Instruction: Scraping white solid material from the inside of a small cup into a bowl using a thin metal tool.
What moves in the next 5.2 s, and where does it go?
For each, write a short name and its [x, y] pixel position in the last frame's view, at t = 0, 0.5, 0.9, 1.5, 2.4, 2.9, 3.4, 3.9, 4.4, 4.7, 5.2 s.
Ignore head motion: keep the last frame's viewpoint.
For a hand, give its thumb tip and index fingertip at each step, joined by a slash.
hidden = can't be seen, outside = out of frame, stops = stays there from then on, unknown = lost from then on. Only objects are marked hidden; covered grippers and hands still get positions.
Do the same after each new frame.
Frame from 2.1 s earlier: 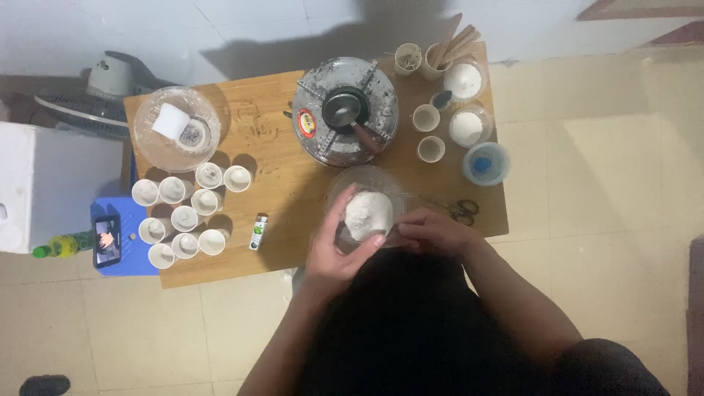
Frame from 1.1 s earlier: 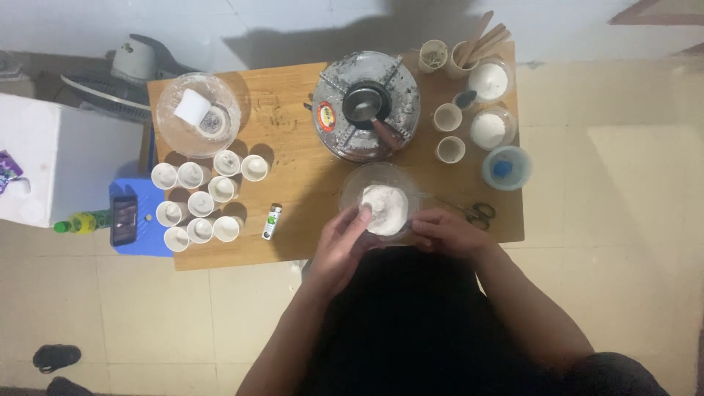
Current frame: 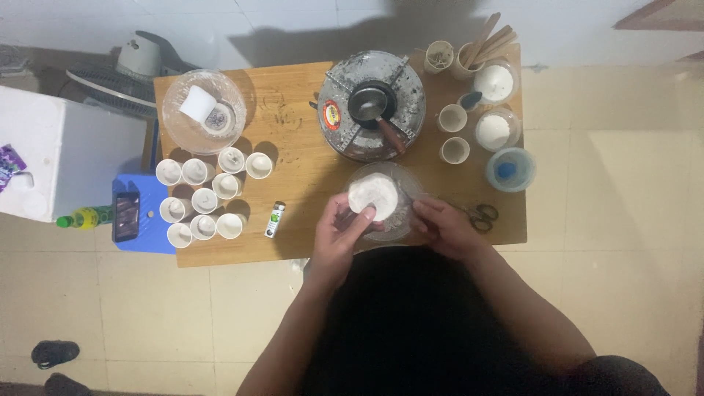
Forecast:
small cup-shaped white solid piece: [373, 197] [357, 193] [356, 190] [355, 190] [357, 188] [357, 189] [359, 197] [364, 194] [365, 197] [367, 199] [366, 202]
thin metal scraping tool: [419, 212] [406, 201] [397, 204] [394, 207] [387, 202] [387, 204] [384, 211] [395, 213] [409, 245] [405, 243] [391, 227]
left hand: [373, 213]/[364, 197] [358, 205]/[345, 196] [362, 204]/[345, 195] [359, 203]/[345, 197] [366, 197]/[350, 194] [366, 200]/[349, 190] [367, 208]/[354, 191] [369, 208]/[356, 190] [368, 213]/[354, 189] [368, 213]/[354, 189] [374, 216]/[361, 197]
right hand: [414, 203]/[415, 216] [407, 205]/[400, 200] [404, 208]/[396, 201] [400, 211]/[392, 207] [399, 217]/[393, 213] [399, 220]/[390, 211] [414, 224]/[399, 217] [409, 210]/[405, 227] [396, 230]/[391, 241] [395, 233]/[388, 240] [398, 238]/[402, 239]

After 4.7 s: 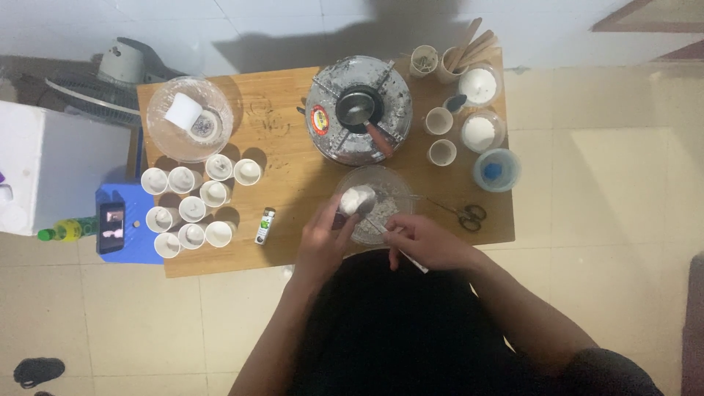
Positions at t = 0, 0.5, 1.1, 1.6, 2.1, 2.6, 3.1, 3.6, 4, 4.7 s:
small cup-shaped white solid piece: [356, 201] [356, 205] [363, 198] [369, 198] stops
thin metal scraping tool: [396, 244] [382, 229] [385, 216] [414, 235] [409, 239] [385, 222] [402, 242] [403, 245] [385, 221] [381, 216]
left hand: [358, 215]/[344, 192] [364, 218]/[350, 200] [372, 213]/[359, 210] [376, 212]/[366, 193] [376, 218]/[367, 194] [376, 215]/[364, 197] [370, 211]/[357, 190] [370, 212]/[362, 192] [375, 214]/[366, 194] [375, 209]/[365, 210]
right hand: [386, 235]/[379, 242] [389, 240]/[393, 240] [402, 234]/[410, 233] [393, 219]/[406, 239] [387, 229]/[389, 236] [390, 230]/[395, 237] [383, 220]/[379, 235] [382, 227]/[384, 236] [385, 224]/[387, 231] [387, 225]/[399, 228]

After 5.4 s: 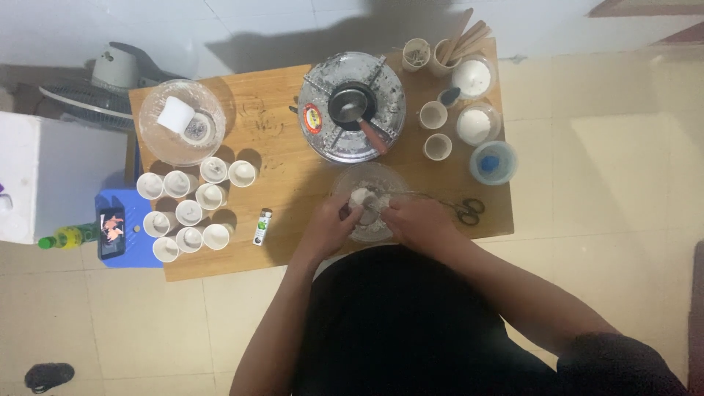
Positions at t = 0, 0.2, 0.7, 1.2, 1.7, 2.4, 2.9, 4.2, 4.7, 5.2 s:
small cup-shaped white solid piece: [362, 199] [363, 199] [365, 196] [367, 194] [358, 195] [353, 198] [357, 205] [358, 212] [375, 212] [366, 206]
thin metal scraping tool: [378, 210] [378, 212] [381, 212] [409, 227] [400, 211] [395, 206] [385, 214] [400, 221] [427, 222] [408, 229]
left hand: [362, 206]/[359, 209] [360, 208]/[359, 208] [367, 208]/[355, 192] [366, 208]/[352, 192] [352, 212]/[345, 207] [360, 211]/[341, 199] [361, 214]/[349, 207] [357, 225]/[346, 208] [385, 227]/[361, 215] [366, 215]/[353, 206]
right hand: [390, 222]/[398, 224] [388, 220]/[396, 227] [380, 211]/[385, 226] [385, 207]/[380, 217] [394, 213]/[391, 211] [402, 212]/[400, 216] [394, 225]/[397, 232] [403, 226]/[395, 215] [433, 226]/[420, 214] [403, 234]/[402, 223]

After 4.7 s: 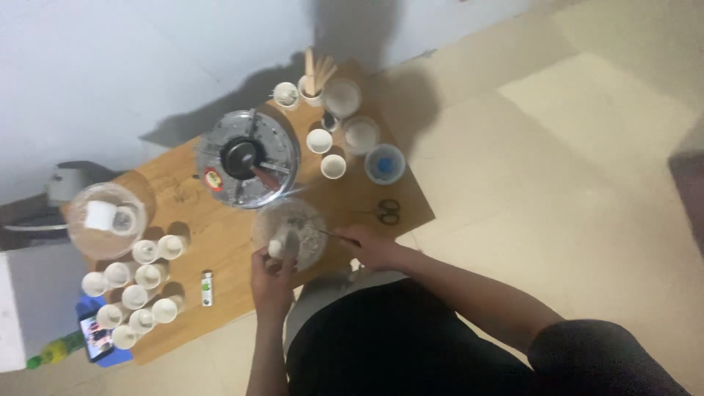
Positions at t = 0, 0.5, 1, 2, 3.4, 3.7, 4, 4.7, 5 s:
thin metal scraping tool: [339, 236] [323, 248] [310, 244] [302, 239] [298, 240] [302, 238] [301, 239] stops
left hand: [292, 255]/[274, 251] [289, 247]/[281, 243] [287, 245]/[285, 237] [277, 247]/[272, 240] [278, 251]/[274, 251] [278, 252]/[277, 255] [282, 247]/[284, 247] [277, 249]/[274, 244] [274, 249]/[269, 245]
right hand: [341, 239]/[334, 230] [317, 254]/[318, 245] [309, 245]/[316, 254] [317, 251]/[323, 252] [316, 246]/[319, 251] [320, 244]/[322, 248] [316, 262]/[318, 249] [303, 249]/[307, 254] [295, 244]/[303, 254]

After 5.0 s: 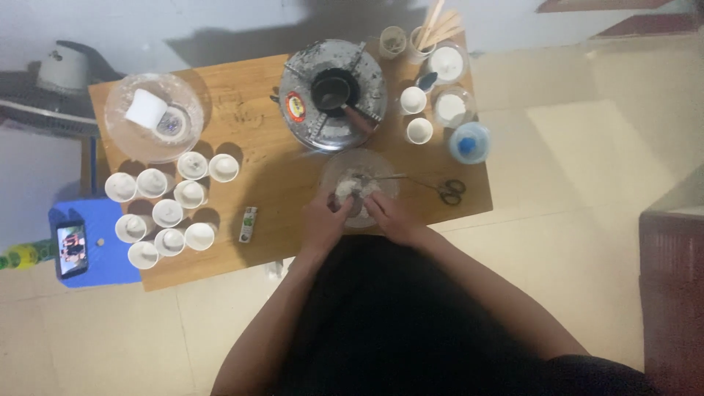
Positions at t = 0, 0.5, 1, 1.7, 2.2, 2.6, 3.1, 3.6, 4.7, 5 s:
thin metal scraping tool: [368, 198] [364, 194] [357, 194] [357, 192] [354, 194] [362, 190] [352, 196] [353, 192] [359, 193] [360, 194]
right hand: [368, 198]/[367, 211] [363, 190]/[370, 212] [353, 192]/[369, 211] [355, 181]/[365, 207] [359, 193]/[363, 217] [364, 186]/[366, 209] [355, 189]/[349, 208] [357, 189]/[348, 202] [360, 190]/[358, 209] [360, 189]/[355, 204]

